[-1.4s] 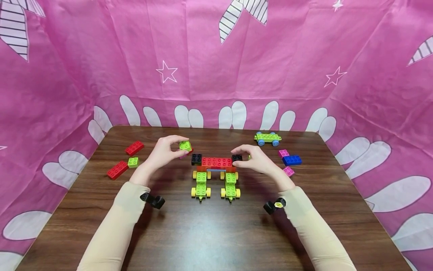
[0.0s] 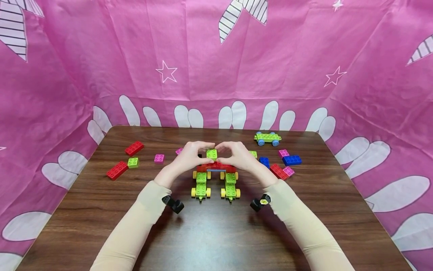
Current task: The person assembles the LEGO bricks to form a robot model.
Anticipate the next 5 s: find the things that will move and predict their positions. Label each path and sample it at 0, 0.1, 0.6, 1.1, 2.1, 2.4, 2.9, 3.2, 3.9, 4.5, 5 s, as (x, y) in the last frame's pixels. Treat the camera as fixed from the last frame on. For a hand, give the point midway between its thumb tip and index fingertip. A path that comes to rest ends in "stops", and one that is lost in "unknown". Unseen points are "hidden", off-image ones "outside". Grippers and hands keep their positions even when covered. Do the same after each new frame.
left hand: (218, 153) (218, 154) (216, 157) (213, 158) (213, 159) (213, 159) (213, 160) (213, 161) (213, 161) (214, 160) (218, 160)
right hand: (219, 156) (219, 157) (220, 159) (220, 160) (220, 160) (220, 160) (219, 161) (219, 161) (219, 161) (219, 161) (231, 147)

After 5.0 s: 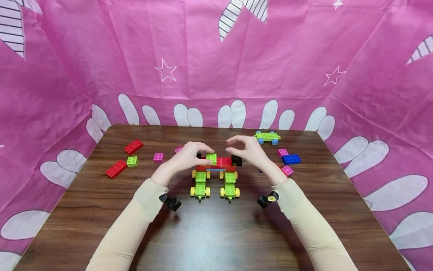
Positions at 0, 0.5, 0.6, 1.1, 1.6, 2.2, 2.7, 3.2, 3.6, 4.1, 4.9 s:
small lime green square brick: (252, 153) (252, 153) (252, 153) (252, 153) (252, 154) (252, 154) (250, 149) (241, 141) (229, 147) (222, 157) (221, 158)
right hand: (231, 146) (250, 142) (252, 144) (255, 149) (255, 152) (255, 154) (254, 149) (244, 141) (232, 147) (225, 157) (222, 160)

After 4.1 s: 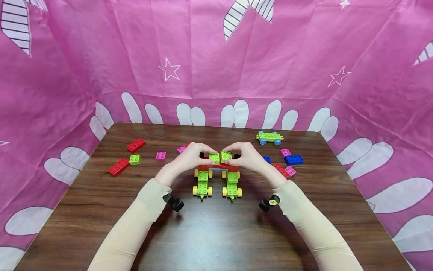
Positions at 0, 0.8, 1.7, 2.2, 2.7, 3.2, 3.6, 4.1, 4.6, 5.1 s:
right hand: (228, 157) (225, 159) (225, 160) (225, 160) (225, 160) (225, 161) (225, 160) (225, 160) (242, 148) (268, 151)

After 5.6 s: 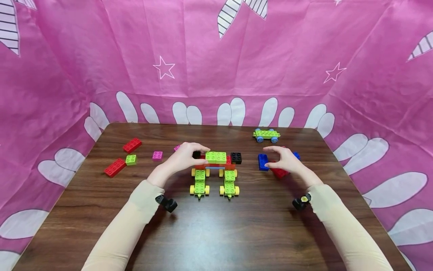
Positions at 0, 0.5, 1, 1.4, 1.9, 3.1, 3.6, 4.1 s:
blue rectangular brick: (263, 162) (263, 162) (262, 162) (259, 160) (254, 158) stops
right hand: (269, 158) (269, 162) (268, 162) (266, 160) (260, 158) stops

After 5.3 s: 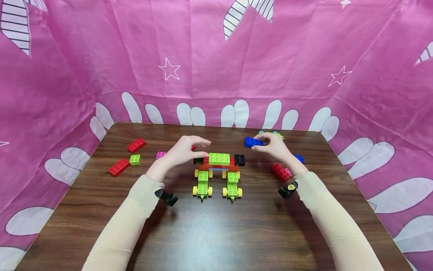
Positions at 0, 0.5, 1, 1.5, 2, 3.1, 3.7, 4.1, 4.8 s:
blue rectangular brick: (254, 143) (238, 139) (226, 149) (221, 154) stops
left hand: (213, 150) (217, 142) (220, 143) (220, 148) (219, 153) stops
right hand: (257, 143) (242, 140) (228, 150) (223, 155) (223, 155) (232, 155) stops

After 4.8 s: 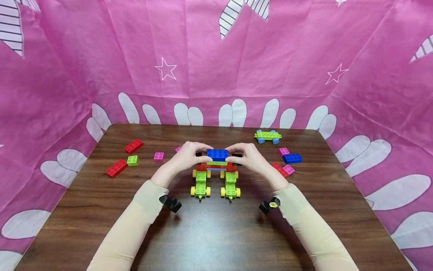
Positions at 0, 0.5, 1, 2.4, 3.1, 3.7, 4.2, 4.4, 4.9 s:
right hand: (229, 155) (230, 156) (229, 156) (276, 144) (296, 151) (299, 155) stops

